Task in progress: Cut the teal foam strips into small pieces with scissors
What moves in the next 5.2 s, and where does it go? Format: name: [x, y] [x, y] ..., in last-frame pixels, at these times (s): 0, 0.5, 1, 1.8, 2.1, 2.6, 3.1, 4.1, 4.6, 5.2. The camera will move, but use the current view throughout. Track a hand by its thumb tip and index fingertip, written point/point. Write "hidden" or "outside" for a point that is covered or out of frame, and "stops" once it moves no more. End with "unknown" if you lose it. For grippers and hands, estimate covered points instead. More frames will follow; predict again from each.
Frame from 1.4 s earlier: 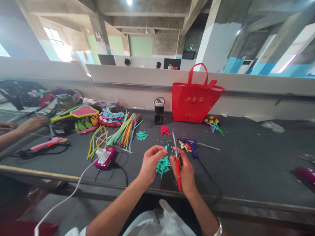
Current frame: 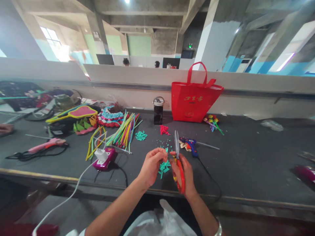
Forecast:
red and yellow handled scissors: [178, 161] [179, 156] [183, 154] [178, 159] [169, 168] [171, 167] [173, 166] [181, 156] [179, 161] [171, 168]
small teal foam strip: [167, 150] [167, 159] [165, 154] [163, 148] [163, 148] [165, 150] [166, 149] [169, 158] [165, 151] [165, 152]
left hand: [166, 154]/[166, 158] [167, 161]/[168, 164] [165, 155]/[166, 154] [164, 151]/[164, 151] [164, 151]/[164, 153] [166, 152]/[166, 153] [166, 153]/[166, 154] [167, 159]/[167, 160] [164, 154]/[164, 157] [166, 153]/[166, 155]
right hand: [171, 159]/[171, 155] [171, 156]/[171, 149] [174, 154]/[176, 148] [171, 158]/[173, 151] [168, 167]/[169, 158] [171, 168]/[169, 159] [170, 164]/[169, 160] [173, 157]/[174, 149] [174, 161]/[176, 153] [173, 170]/[171, 158]

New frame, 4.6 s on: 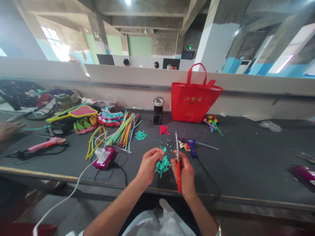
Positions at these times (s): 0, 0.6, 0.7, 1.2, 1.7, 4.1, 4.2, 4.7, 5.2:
red and yellow handled scissors: [178, 160] [171, 167] [171, 167] [172, 167] [170, 166] [193, 167] [193, 167] [162, 156] [152, 159]
left hand: [164, 154]/[164, 156] [166, 153]/[166, 154] [166, 152]/[166, 154] [166, 151]/[165, 153] [165, 152]/[164, 154] [159, 148]/[161, 147] [162, 143]/[163, 143] [171, 134]/[174, 135] [174, 138]/[174, 139]
right hand: [173, 160]/[175, 153] [172, 169]/[171, 158] [172, 169]/[171, 158] [172, 167]/[169, 160] [171, 167]/[170, 160] [186, 169]/[187, 161] [186, 169]/[187, 161] [159, 162]/[161, 146] [154, 165]/[153, 150]

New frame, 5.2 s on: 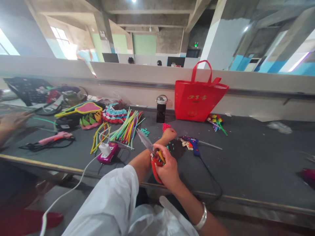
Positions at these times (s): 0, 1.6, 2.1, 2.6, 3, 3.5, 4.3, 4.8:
red and yellow handled scissors: [154, 155] hidden hidden [232, 184] [176, 164] [176, 166] [181, 161] [177, 153]
small teal foam strip: hidden hidden hidden [161, 143] [165, 151] [166, 152] [166, 150] [170, 157]
left hand: [176, 136]/[177, 137] [154, 149]/[156, 149] [155, 154]/[159, 154] [162, 146]/[163, 147] [168, 153]/[168, 154] [170, 154]/[170, 157] [168, 153]/[167, 156] [171, 161]/[171, 163]

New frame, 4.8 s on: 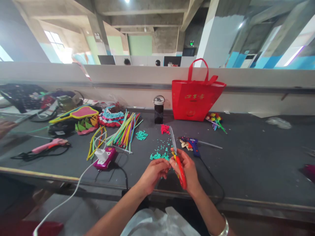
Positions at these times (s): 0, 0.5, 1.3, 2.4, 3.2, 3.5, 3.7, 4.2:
red and yellow handled scissors: [176, 157] [181, 156] [174, 170] [174, 171] [182, 159] stops
small teal foam strip: [169, 161] [171, 163] [166, 152] [167, 154] [170, 160] [171, 165] [164, 162] [171, 165]
left hand: [171, 165]/[170, 168] [171, 164]/[171, 166] [167, 157]/[167, 160] [169, 158]/[169, 160] [169, 164]/[169, 167] [169, 168]/[170, 169] [166, 164]/[166, 167] [172, 167]/[170, 169]
right hand: [171, 160]/[172, 151] [175, 159]/[177, 150] [173, 175]/[175, 161] [174, 175]/[175, 162] [174, 162]/[176, 152] stops

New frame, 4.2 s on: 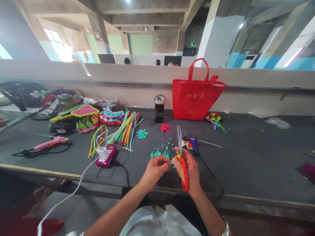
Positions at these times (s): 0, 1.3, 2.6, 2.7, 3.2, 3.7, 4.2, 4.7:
red and yellow handled scissors: [181, 156] [174, 172] [176, 169] [177, 167] [183, 158] [183, 158] [178, 168] [173, 173]
small teal foam strip: [172, 163] [168, 155] [172, 157] [172, 156] [171, 161] [173, 165] [165, 151] [168, 153]
left hand: [172, 164]/[170, 166] [169, 158]/[169, 160] [172, 161]/[172, 162] [171, 161]/[171, 162] [170, 164]/[170, 168] [172, 167]/[172, 169] [166, 154]/[166, 160] [167, 157]/[168, 160]
right hand: [175, 160]/[177, 150] [173, 175]/[170, 165] [173, 170]/[169, 165] [173, 168]/[170, 164] [175, 160]/[177, 149] [175, 161]/[178, 152] [172, 168]/[173, 160] [169, 173]/[170, 164]

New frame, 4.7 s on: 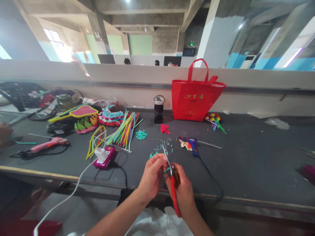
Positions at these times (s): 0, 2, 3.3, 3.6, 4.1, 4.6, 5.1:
red and yellow handled scissors: [172, 175] [191, 168] [190, 162] [175, 145] [166, 137] [170, 136] [163, 151]
small teal foam strip: hidden hidden [153, 144] [158, 141] [160, 140] [162, 141] [155, 138]
left hand: [166, 159]/[166, 162] [141, 136]/[140, 137] [154, 145]/[153, 146] [159, 142]/[157, 143] [162, 141]/[160, 143] [163, 143]/[161, 144] [155, 139]/[155, 140]
right hand: [168, 175]/[169, 165] [185, 167]/[186, 163] [183, 161]/[183, 155] [170, 146]/[172, 138] [163, 139]/[165, 132] [163, 138]/[166, 133] [162, 150]/[162, 142]

